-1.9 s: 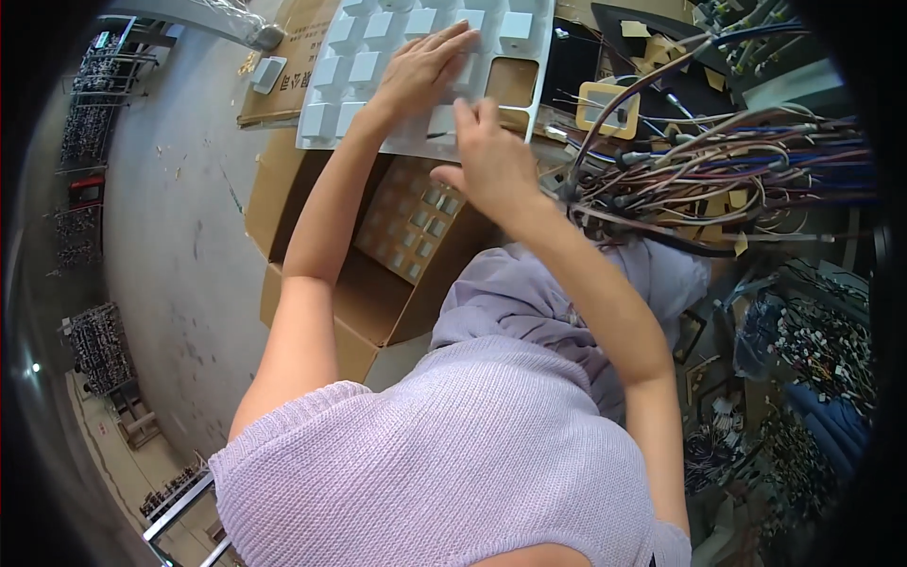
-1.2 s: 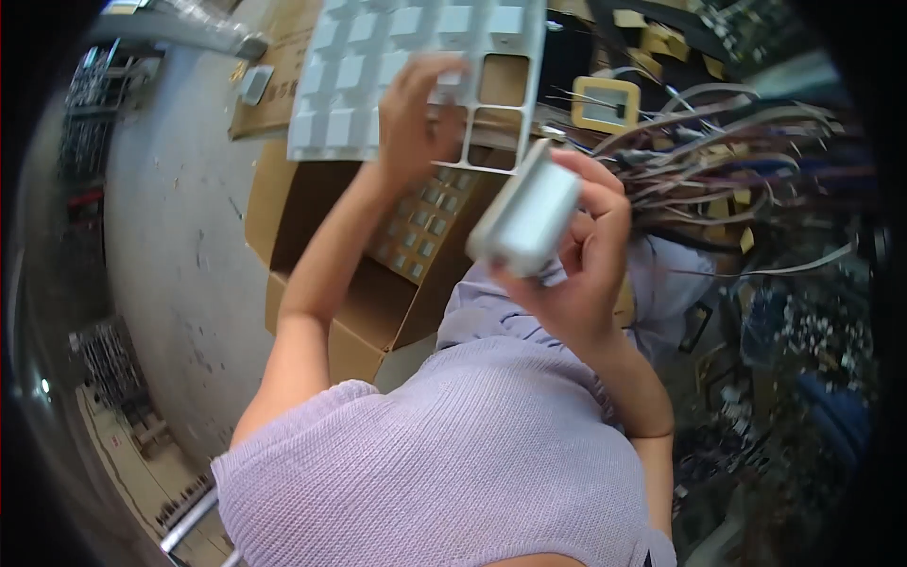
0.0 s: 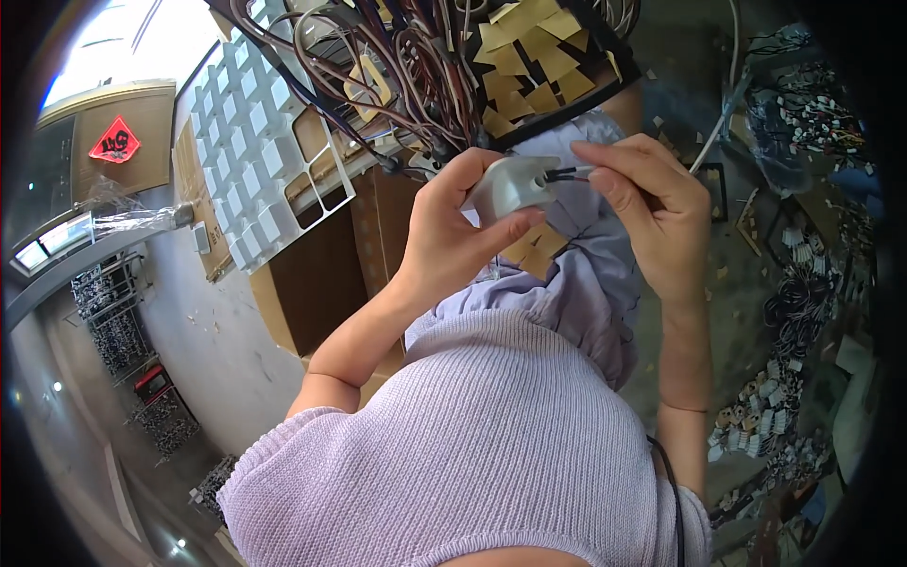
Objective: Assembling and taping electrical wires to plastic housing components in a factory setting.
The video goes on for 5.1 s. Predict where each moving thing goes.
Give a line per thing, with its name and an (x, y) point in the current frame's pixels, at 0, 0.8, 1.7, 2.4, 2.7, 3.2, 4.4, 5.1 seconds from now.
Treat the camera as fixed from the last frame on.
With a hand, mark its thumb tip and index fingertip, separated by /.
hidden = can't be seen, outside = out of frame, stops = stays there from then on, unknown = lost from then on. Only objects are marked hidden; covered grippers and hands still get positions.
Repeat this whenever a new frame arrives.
white plastic housing with tan rim: (513, 190) (521, 206) (527, 207) (543, 226) (643, 231) (707, 248) (713, 200) (709, 210)
wire harness with red and white lead: (624, 174) (595, 200) (600, 203) (704, 176) (606, 222) (657, 213) (651, 254) (631, 247)
left hand: (541, 220)/(518, 176) (543, 235)/(532, 187) (545, 237)/(542, 193) (557, 252)/(579, 212) (533, 219)/(548, 215) (614, 208)/(626, 185) (599, 142)/(662, 198) (525, 121)/(683, 228)
right hand: (598, 173)/(587, 163) (586, 201)/(587, 194) (584, 205)/(592, 196) (561, 270)/(581, 160) (613, 259)/(648, 180) (654, 220)/(659, 222) (662, 247)/(668, 247) (645, 247)/(657, 252)

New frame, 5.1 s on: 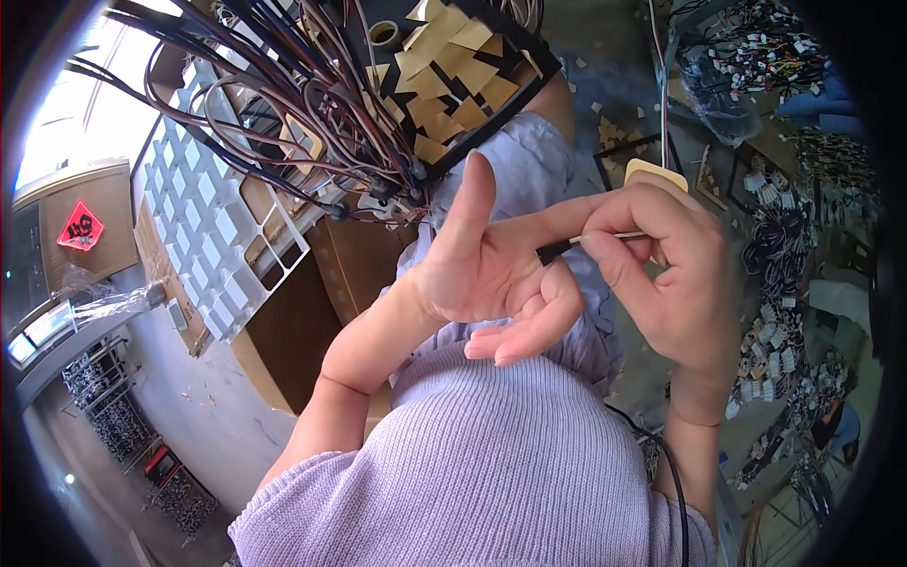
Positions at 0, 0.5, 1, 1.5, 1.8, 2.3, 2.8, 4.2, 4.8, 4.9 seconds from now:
white plastic housing with tan rim: (656, 179) (652, 190) (672, 189) (578, 177) (605, 185) (612, 196) (610, 193) (580, 154) (590, 149) (604, 159)
wire harness with red and white lead: (584, 238) (580, 208) (596, 244) (557, 182) (585, 211) (612, 228) (612, 227) (573, 170) (599, 151) (615, 163)
black foam tape square: hidden hidden hidden hidden outside outside outside (589, 75) (599, 180) (596, 188)
left hand: (447, 139)/(634, 205) (547, 207)/(612, 190) (538, 278)/(612, 222) (544, 192)/(547, 179) (572, 214)/(577, 203) (587, 228)/(588, 218) (590, 229)/(590, 219) (555, 178)/(560, 179) (576, 190)/(576, 189) (571, 189)/(570, 188)
right hand: (598, 235)/(611, 237) (618, 211)/(620, 203) (643, 229)/(651, 223) (541, 125)/(536, 109) outside outside outside (608, 98)/(595, 68) (606, 179)/(620, 147) (614, 181)/(629, 129)

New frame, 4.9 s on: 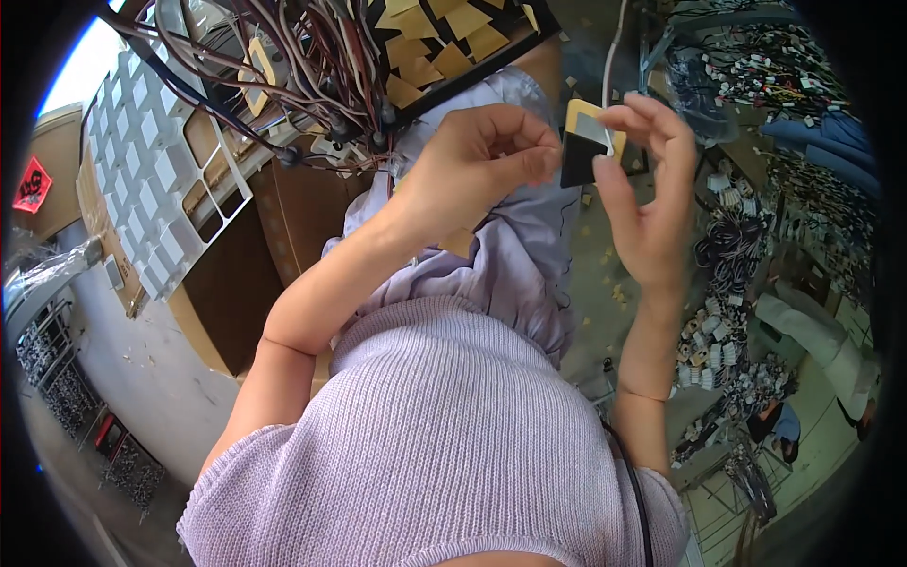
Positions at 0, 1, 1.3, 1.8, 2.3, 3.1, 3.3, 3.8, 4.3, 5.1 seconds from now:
white plastic housing with tan rim: (595, 133) (638, 173) (562, 189) (456, 250) (471, 256) (476, 351) (475, 364) (486, 339) (568, 273) (650, 199)
wire harness with red and white lead: (607, 139) (545, 157) (552, 232) (513, 216) (543, 179) (576, 228) (584, 248) (603, 207) (662, 144) (723, 196)
black foam tape square: (580, 160) (555, 159) (549, 228) (368, 268) (460, 243) (484, 335) (485, 348) (500, 316) hidden hidden
left hand: (555, 157)/(553, 156) (540, 167)/(540, 149) (492, 135)/(548, 128) (482, 265)/(510, 225) (482, 273)/(504, 240) (493, 375)/(508, 337) (497, 374)/(495, 339) (494, 357)/(509, 322) (542, 189)/(554, 165) (637, 206)/(667, 194)
right hand: (602, 157)/(628, 110) (560, 170)/(574, 158) (564, 233)/(569, 223) (536, 216)/(552, 205) (620, 155)/(616, 139) (518, 336)/(530, 327) (517, 341)/(535, 336) (528, 315)/(534, 302) (589, 219)/(608, 214) (661, 216)/(665, 225)

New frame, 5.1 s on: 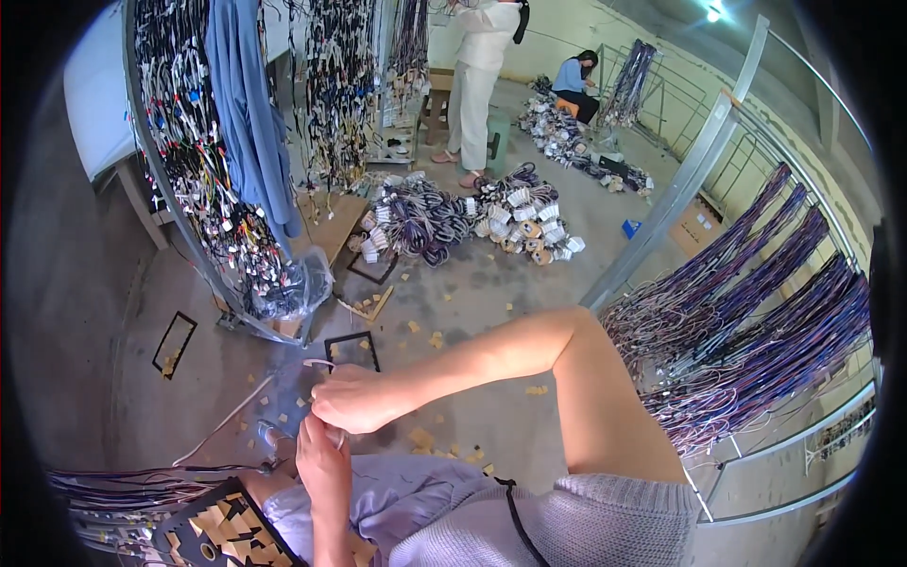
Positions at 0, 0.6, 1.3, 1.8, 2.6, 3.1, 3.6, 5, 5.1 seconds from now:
white plastic housing with tan rim: (332, 430) (319, 392) (331, 396) (349, 397) (340, 396) (320, 409) (311, 405) (296, 426) (298, 435)
wire harness with red and white lead: (315, 363) (269, 360) (274, 370) (293, 365) (294, 367) (261, 386) (341, 435) (314, 431) (322, 439)
black foam tape square: hidden (305, 380) (316, 383) (331, 385) (324, 389) (288, 400) hidden (279, 418) hidden
left hand: (341, 435)/(323, 419) (299, 392)/(300, 367) (312, 389)/(304, 373) (326, 394)/(326, 370) (347, 390)/(336, 375) (305, 401)/(293, 383) (287, 406)/(289, 386) (279, 419)/(279, 402) (294, 433)/(284, 412)
right hand: (341, 421)/(349, 413) (347, 436)/(334, 414) (380, 461)/(361, 432) (375, 462)/(359, 435) (370, 412)/(374, 370) (351, 435)/(356, 422) (350, 434)/(344, 435) (357, 445)/(344, 436) (359, 435)/(340, 426)

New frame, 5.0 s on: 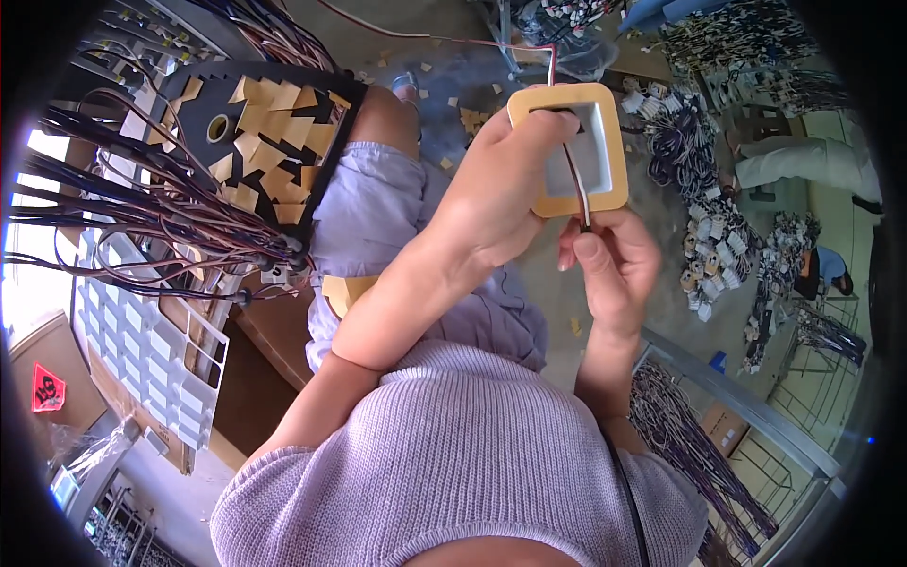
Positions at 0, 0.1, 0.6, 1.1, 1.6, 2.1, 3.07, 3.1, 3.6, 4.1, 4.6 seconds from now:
white plastic housing with tan rim: (568, 149) (574, 165) (633, 280) hidden hidden hidden hidden hidden hidden hidden hidden
white plastic housing with tan rim: (160, 350) (160, 350) (160, 350) (160, 350) (160, 350) (160, 350) (160, 350) (160, 350) (173, 335) (138, 368) (276, 321)
wire harness with red and white lead: (574, 177) (568, 193) (361, 320) outside (112, 421) hidden hidden hidden hidden hidden hidden
wire harness with red and white lead: hidden hidden hidden (267, 22) outside (547, 90) (346, 307) (344, 309) (175, 317) (153, 331) (358, 287)
left hand: (572, 123)/(584, 112) (580, 159)/(593, 131) (353, 253)/(342, 128) unknown
right hand: (586, 245)/(577, 216) (602, 242)/(572, 200) (559, 457)/(503, 437) (271, 30)/(290, 15) outside (547, 78)/(528, 94) (614, 10)/(707, 4) (512, 111)/(592, 31) (197, 333)/(170, 304) (150, 378)/(151, 331) (341, 278)/(312, 229)

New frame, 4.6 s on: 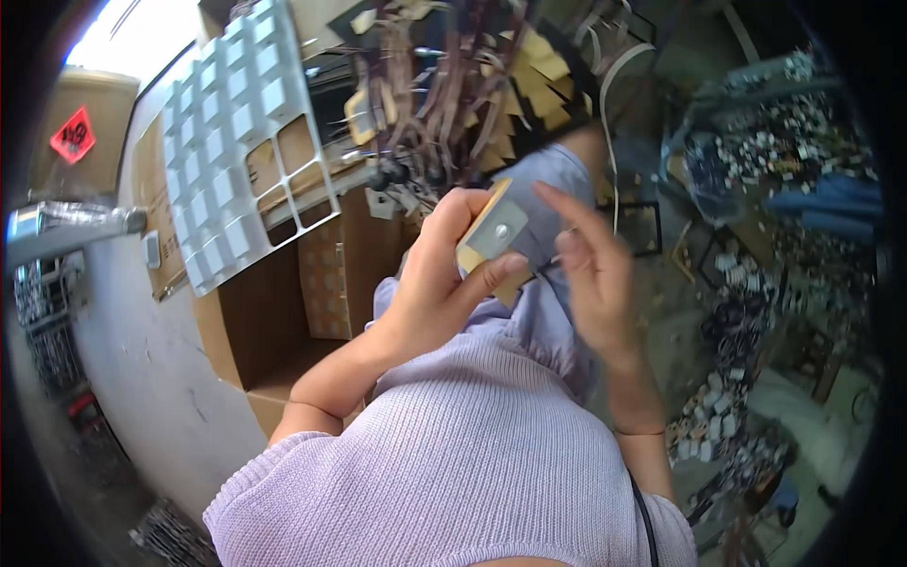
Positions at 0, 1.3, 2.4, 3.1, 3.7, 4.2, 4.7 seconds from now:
white plastic housing with tan rim: (493, 232) (613, 224) (651, 235) (649, 240) (634, 251) (640, 251) (642, 256)
wire harness with red and white lead: (556, 259) (648, 251) (598, 238) (615, 262) (615, 273) (605, 295) (602, 290)
left hand: (521, 262)/(499, 214) (598, 272)/(608, 224) (566, 223)/(576, 219) (595, 274)/(602, 248) (597, 269)/(601, 260) (583, 211)/(627, 281) (538, 189)/(639, 284)
right hand: (553, 243)/(547, 187) (637, 277)/(646, 252) (644, 277)/(675, 219) (629, 267)/(633, 267) (627, 276)/(627, 275) (621, 296)/(625, 291) (615, 294)/(625, 292)

